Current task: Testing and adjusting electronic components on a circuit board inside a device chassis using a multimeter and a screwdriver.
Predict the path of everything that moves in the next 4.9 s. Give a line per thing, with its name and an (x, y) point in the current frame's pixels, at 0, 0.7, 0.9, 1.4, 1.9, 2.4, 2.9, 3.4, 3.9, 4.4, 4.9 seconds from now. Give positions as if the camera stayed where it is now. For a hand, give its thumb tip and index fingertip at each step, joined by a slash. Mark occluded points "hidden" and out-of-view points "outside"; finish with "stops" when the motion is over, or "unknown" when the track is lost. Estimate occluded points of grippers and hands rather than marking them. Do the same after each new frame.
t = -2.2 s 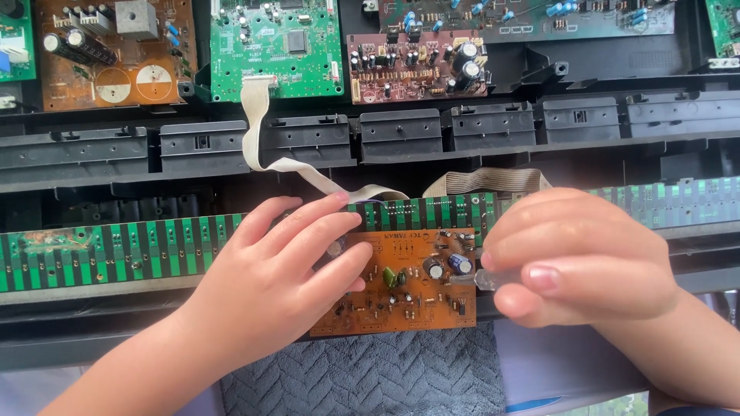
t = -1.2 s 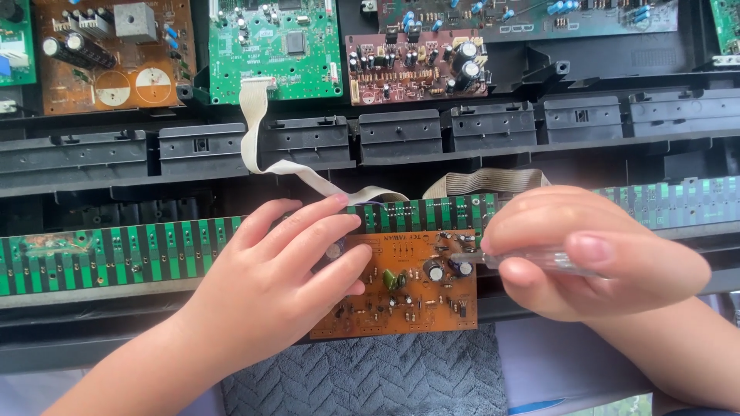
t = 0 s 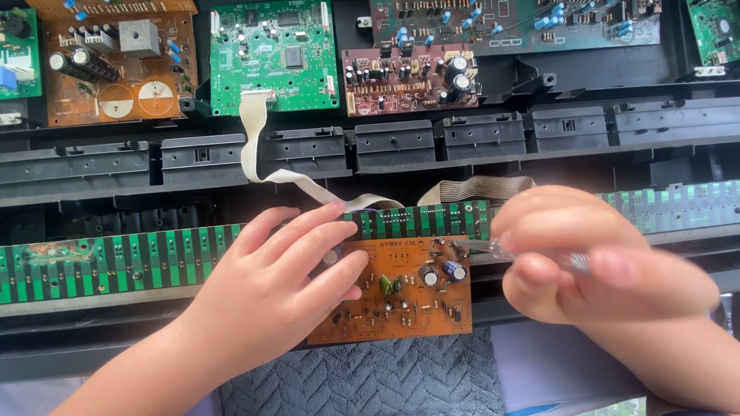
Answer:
clear-handled tester screwdriver: (526, 253) (548, 186) (543, 179) (518, 281) (519, 312) (535, 281) (519, 230) (537, 221) (533, 280) (510, 239) (514, 227)
right hand: (509, 251)/(598, 258) (526, 174)/(585, 131) (512, 170)/(569, 124) (475, 301)/(521, 314) (489, 336)/(508, 299) (529, 303)/(529, 271) (527, 241)/(580, 218) (556, 203)/(601, 183) (555, 301)/(508, 279) (523, 251)/(567, 246) (534, 232)/(582, 214)

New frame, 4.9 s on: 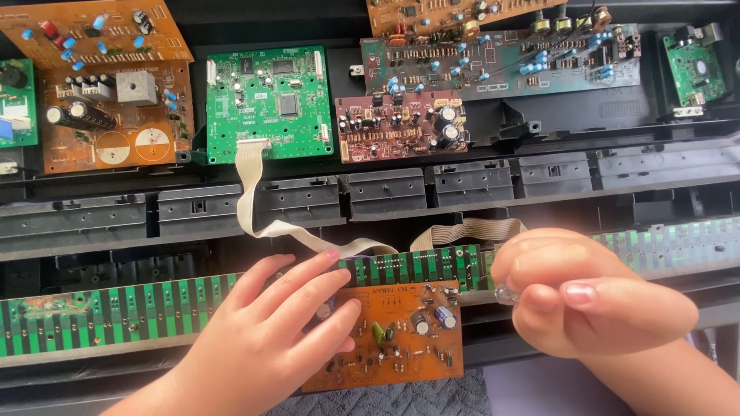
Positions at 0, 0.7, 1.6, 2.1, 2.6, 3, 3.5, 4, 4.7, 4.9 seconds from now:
clear-handled tester screwdriver: (509, 295) (489, 306) (504, 310) (539, 304) (478, 314) (503, 305) (490, 309) (491, 304) (391, 319) (393, 326)
left hand: (355, 335)/(350, 306) (354, 335)/(350, 304) (354, 337)/(352, 305) (352, 338)/(350, 306) (350, 334)/(349, 304) (352, 336)/(348, 308) (351, 334)/(345, 306) (349, 383)/(355, 295) (316, 315)/(314, 285) (338, 338)/(317, 279)
right hand: (529, 297)/(575, 290) (501, 314)/(536, 309) (507, 307)/(539, 311) (584, 313)/(626, 290) (493, 335)/(522, 311) (521, 326)/(553, 303) (510, 333)/(542, 313) (499, 318)/(550, 291) (430, 340)/(423, 331) (436, 340)/(418, 335)

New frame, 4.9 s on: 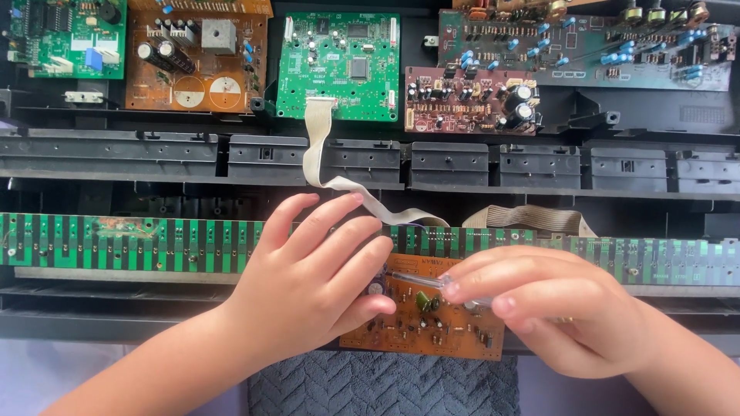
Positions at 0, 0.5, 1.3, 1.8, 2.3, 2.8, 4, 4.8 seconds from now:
clear-handled tester screwdriver: (465, 294) (447, 292) (476, 298) (494, 309) (496, 291) (508, 300) (504, 314) (486, 322)
left hand: (404, 298)/(388, 240) (399, 293)/(386, 239) (400, 299)/(386, 241) (403, 306)/(382, 251) (404, 314)/(381, 258) (406, 312)/(384, 260) (397, 306)/(384, 263) (397, 305)/(384, 261)
right hand: (505, 316)/(498, 303) (496, 330)/(487, 325) (523, 325)/(525, 318) (524, 318)/(530, 308) (513, 299)/(527, 271) (507, 309)/(541, 281) (520, 324)/(533, 294) (497, 342)/(498, 315)

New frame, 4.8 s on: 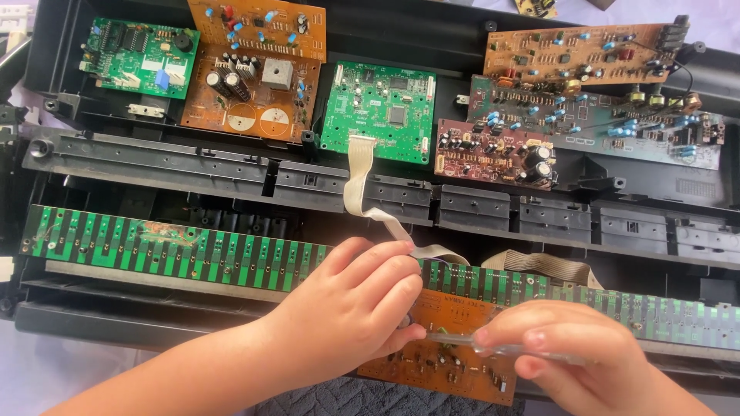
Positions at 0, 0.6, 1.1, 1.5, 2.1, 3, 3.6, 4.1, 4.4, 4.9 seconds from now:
left hand: (425, 326)/(417, 282) (424, 327)/(415, 284) (422, 329)/(417, 287) (418, 334)/(415, 296) (412, 344)/(408, 298) (420, 356)/(414, 303) stops
right hand: (517, 369)/(522, 338) (527, 355)/(535, 328) (525, 350)/(531, 326) (521, 342)/(532, 312) (495, 358)/(511, 337) (502, 356)/(534, 337) (500, 362)/(532, 339) (498, 360)/(531, 338) (512, 351)/(529, 334) (531, 349)/(546, 329)

